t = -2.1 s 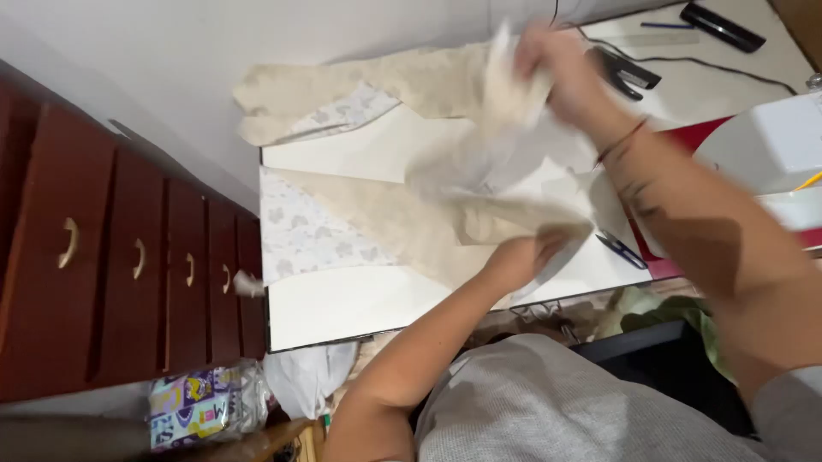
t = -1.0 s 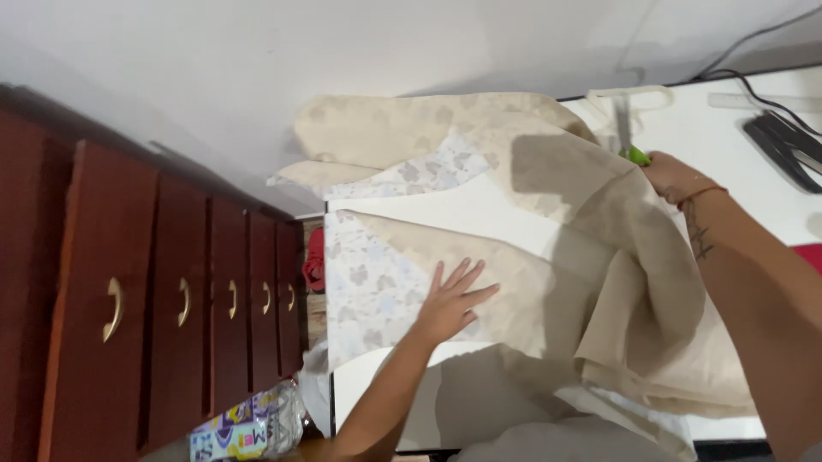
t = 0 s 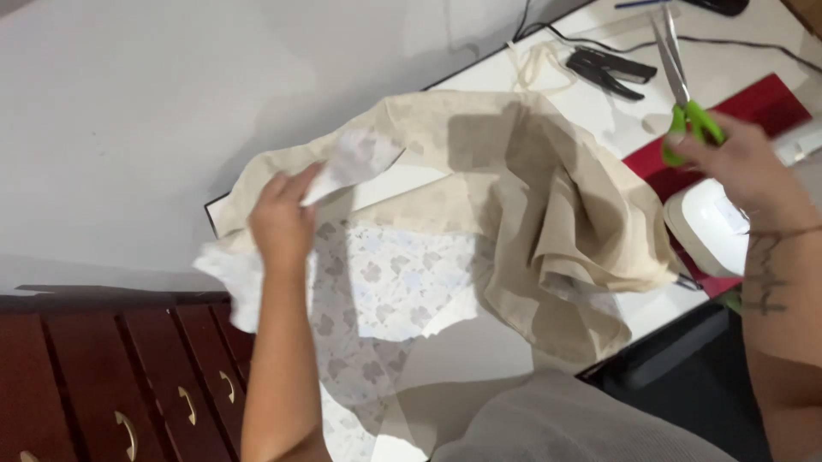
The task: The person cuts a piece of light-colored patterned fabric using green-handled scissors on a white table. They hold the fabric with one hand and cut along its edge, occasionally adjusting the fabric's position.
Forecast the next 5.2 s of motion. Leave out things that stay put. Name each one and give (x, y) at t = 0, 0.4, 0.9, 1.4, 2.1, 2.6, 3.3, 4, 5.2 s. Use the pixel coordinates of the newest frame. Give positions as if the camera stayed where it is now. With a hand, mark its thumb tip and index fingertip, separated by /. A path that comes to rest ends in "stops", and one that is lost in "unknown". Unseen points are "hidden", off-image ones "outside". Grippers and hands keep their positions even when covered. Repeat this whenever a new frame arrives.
beige patterned fabric: (450, 218) (454, 239) (450, 214) (420, 282) (429, 318) (440, 353) (439, 355) (438, 372) (442, 385)
green-handled scissors: (683, 100) (586, 212) (595, 206) (608, 177) (519, 242) (551, 347) outside outside outside
left hand: (309, 205)/(316, 163) (462, 336)/(462, 300) (462, 324)/(453, 300) (375, 404)/(375, 401) (450, 434)/(447, 423) (475, 447)/(481, 442) (477, 449)/(479, 450) outside/(482, 459) outside
right hand: (669, 139)/(672, 120) (570, 231)/(584, 203) (587, 201)/(580, 183) (611, 190)/(606, 170) (525, 252)/(517, 235) outside outside outside outside

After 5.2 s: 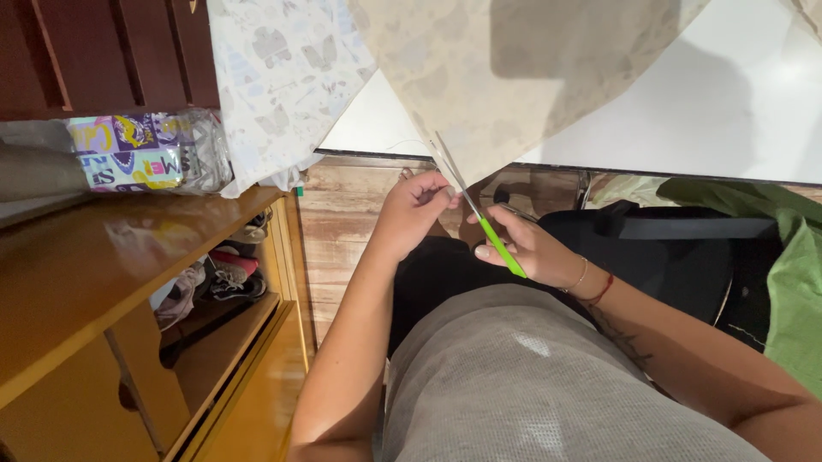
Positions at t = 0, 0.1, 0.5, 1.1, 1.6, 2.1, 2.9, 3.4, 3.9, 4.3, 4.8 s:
beige patterned fabric: (475, 71) (476, 73) (476, 75) (469, 76) (474, 79) (469, 81) (470, 79) (474, 71) (475, 61) (476, 56) (477, 53)
green-handled scissors: (480, 217) (478, 216) (477, 217) (481, 220) (476, 212) (477, 211) (472, 200) (463, 183) (454, 175) (447, 171) (431, 163)
left hand: (452, 194)/(459, 194) (451, 193)/(457, 193) (450, 194)/(457, 196) (455, 197)/(461, 198) (461, 208)/(467, 210) (464, 218)/(470, 219) (467, 234)/(472, 232) (477, 245)/(476, 241) (483, 253)/(485, 252) (487, 259)/(487, 254) (496, 265)/(498, 257)
right hand: (476, 251)/(475, 225) (476, 252)/(475, 225) (472, 252)/(468, 229) (478, 253)/(476, 235) (466, 242)/(466, 226) (468, 241)/(471, 232) (463, 228)/(467, 222) (461, 212)/(463, 204) (449, 204)/(453, 196) (446, 204)/(448, 198) (418, 190)/(428, 186)

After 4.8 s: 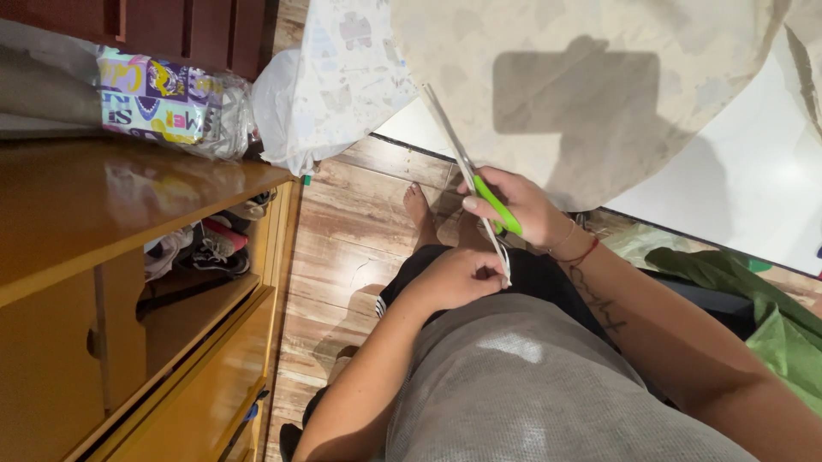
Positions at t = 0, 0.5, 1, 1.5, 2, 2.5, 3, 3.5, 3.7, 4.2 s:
beige patterned fabric: (539, 87) (532, 88) (530, 89) (537, 91) (563, 106) (560, 115) (565, 117) stops
green-handled scissors: (474, 175) (470, 181) (516, 221) (597, 158) (635, 209) (547, 235) (526, 231) (530, 225) stops
left hand: (508, 285)/(510, 278) (508, 292)/(512, 285) (413, 221)/(414, 212) (466, 173)/(464, 187) (485, 190)/(480, 202) (444, 183)/(466, 176) (442, 195)/(478, 185) (450, 193)/(483, 187) (450, 191)/(484, 183) (451, 191)/(487, 181)
right hand: (457, 196)/(464, 196) (462, 206)/(472, 212) (518, 255)/(517, 254) (603, 178)/(603, 143) (627, 237)/(622, 201) (547, 256)/(528, 238) (521, 255)/(522, 261) (524, 252)/(543, 265) (521, 250)/(544, 263) (521, 252)/(546, 257)

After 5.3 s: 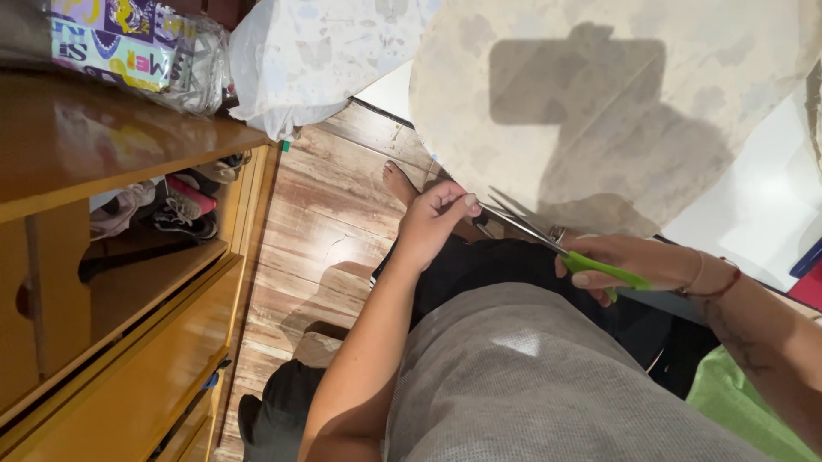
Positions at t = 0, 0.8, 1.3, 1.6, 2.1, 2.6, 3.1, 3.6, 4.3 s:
beige patterned fabric: (565, 103) (560, 102) (561, 99) (558, 96) (556, 95) (560, 96) (556, 97) (561, 99) (545, 98)
green-handled scissors: (563, 252) (504, 223) (507, 224) (489, 208) (494, 210) (486, 201) (478, 205) (463, 193) (450, 189)
left hand: (472, 198)/(473, 207) (481, 210)/(487, 214) (476, 216)/(483, 219) (479, 218)/(484, 221) (478, 222)/(484, 225) (484, 236)/(484, 235) (475, 242)/(474, 240) (462, 256)/(463, 256) (382, 211)/(390, 162)
right hand: (575, 280)/(561, 281) (498, 257)/(505, 247) (502, 253)/(508, 247) (477, 242)/(485, 233) (484, 240)/(494, 239) (475, 232)/(488, 229) (470, 232)/(482, 236) (450, 214)/(451, 215) (436, 215)/(448, 224)

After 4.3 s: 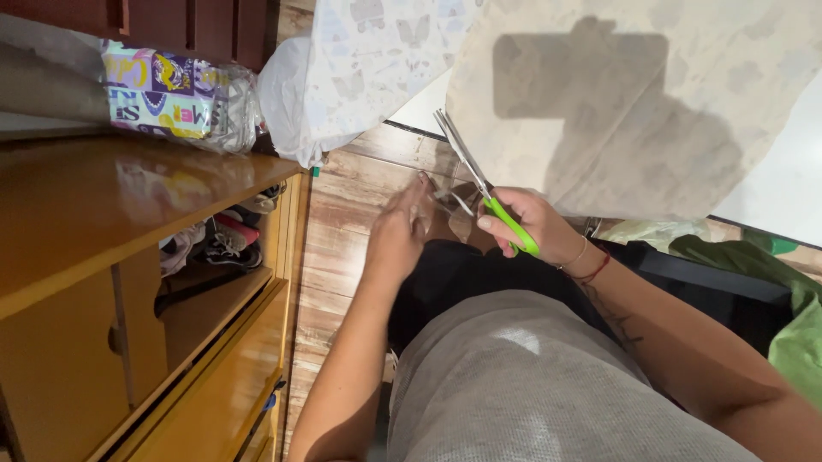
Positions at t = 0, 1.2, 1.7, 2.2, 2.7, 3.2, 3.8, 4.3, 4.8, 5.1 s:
beige patterned fabric: (578, 96) (578, 96) (586, 101) (637, 133) (639, 148) (649, 143) (655, 141) (650, 139) stops
green-handled scissors: (488, 195) (495, 205) (604, 186) (649, 274) (556, 256) (553, 246) (546, 240) (536, 247) (527, 227) (519, 232)
left hand: (423, 224)/(425, 177) (424, 185)/(428, 168) (499, 179)/(495, 184) (532, 206)/(524, 204) (520, 201)/(522, 197) (528, 202)/(529, 202) (525, 204)/(529, 206) (516, 206)/(519, 206) stops
right hand: (477, 221)/(489, 229) (487, 230)/(471, 225) (591, 200)/(611, 160) (634, 306)/(623, 281) (548, 284)/(548, 272) (543, 274)/(541, 259) (530, 267)/(539, 257) (522, 271)/(523, 261) (508, 248)/(506, 244) (502, 250)/(506, 253)

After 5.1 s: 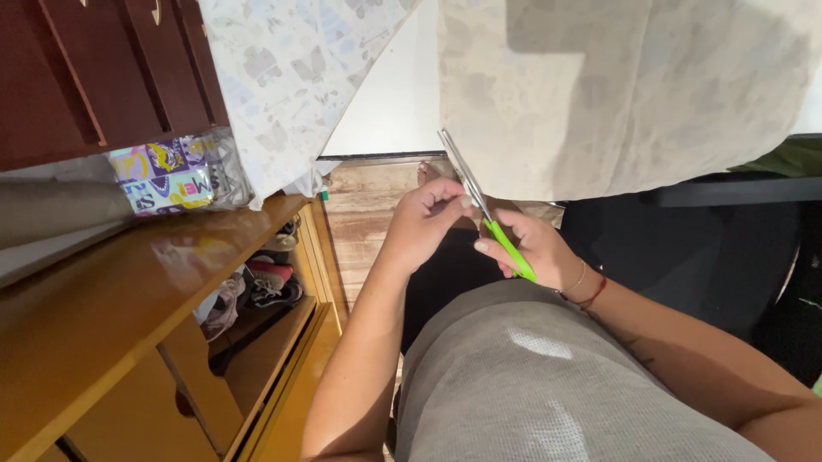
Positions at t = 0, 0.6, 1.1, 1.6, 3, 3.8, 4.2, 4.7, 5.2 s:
beige patterned fabric: (572, 90) (569, 89) (564, 85) (566, 89) (554, 77) (556, 59) (557, 58) (550, 36) (590, 33)
green-handled scissors: (488, 219) (485, 219) (469, 199) (469, 209) (441, 169) (440, 147) (436, 149) (569, 200) (792, 10)
left hand: (469, 200)/(474, 199) (448, 164)/(453, 176) (450, 167)/(452, 179) (448, 173)/(448, 187) (429, 186)/(429, 191) (427, 190)/(421, 207) (428, 195)/(421, 206) (334, 137)/(334, 163) (497, 91)/(496, 103)
right hand: (475, 244)/(482, 243) (470, 244)/(484, 246) (450, 224)/(460, 217) (455, 236)/(456, 227) (422, 179)/(418, 188) (411, 155)/(413, 162) (414, 159)/(414, 168) (545, 231)/(542, 197) (772, 30)/(803, 8)

